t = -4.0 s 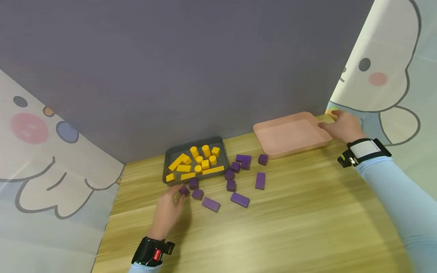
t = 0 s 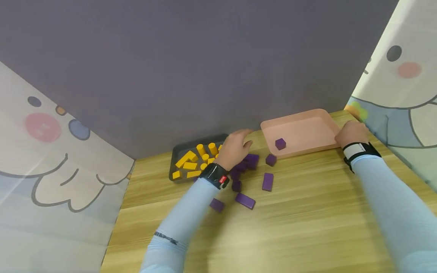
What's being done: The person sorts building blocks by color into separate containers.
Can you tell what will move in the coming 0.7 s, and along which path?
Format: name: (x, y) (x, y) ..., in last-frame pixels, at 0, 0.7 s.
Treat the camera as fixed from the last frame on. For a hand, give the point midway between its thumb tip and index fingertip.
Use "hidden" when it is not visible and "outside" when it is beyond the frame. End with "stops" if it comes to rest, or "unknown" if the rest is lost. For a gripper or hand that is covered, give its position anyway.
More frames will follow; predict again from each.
left hand: (253, 137) (248, 157)

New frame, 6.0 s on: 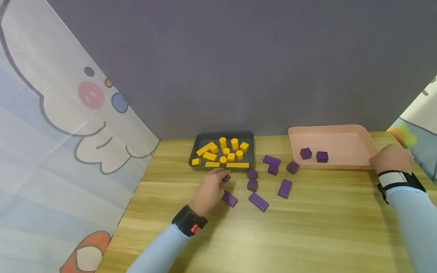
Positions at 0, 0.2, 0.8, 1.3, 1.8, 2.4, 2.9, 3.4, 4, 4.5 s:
purple cube: (225, 178) (243, 169) (302, 154) (312, 157) stops
purple cube: (215, 175) (215, 175) (215, 175) (215, 175) (215, 175) (215, 175) (216, 175) (217, 175) (218, 173) (245, 153)
left hand: (229, 180) (247, 170) (310, 155) (319, 159) (317, 158) (293, 151) (229, 164) (218, 174) (219, 173) (246, 156)

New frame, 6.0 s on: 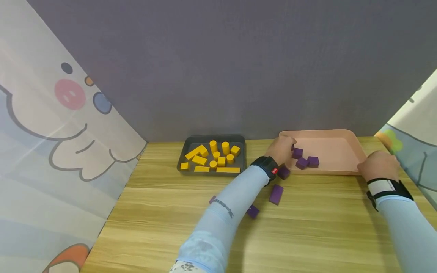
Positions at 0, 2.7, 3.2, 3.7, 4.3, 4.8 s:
flat purple rectangular block: (213, 199) (220, 200) (246, 171) (300, 146) (313, 149) (313, 153)
left hand: (297, 149) (222, 203) (249, 175) (301, 151) (318, 153) (316, 155)

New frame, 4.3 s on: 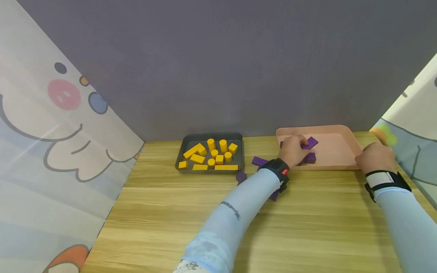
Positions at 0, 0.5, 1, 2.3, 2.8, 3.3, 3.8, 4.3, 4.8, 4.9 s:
purple cube: (242, 177) (242, 177) (242, 177) (242, 177) (231, 188) (247, 165) (303, 147) (327, 158) stops
left hand: (314, 147) (313, 149) (285, 134) (240, 182) (229, 188) (251, 165) (312, 145) (337, 155) (341, 158) (341, 158)

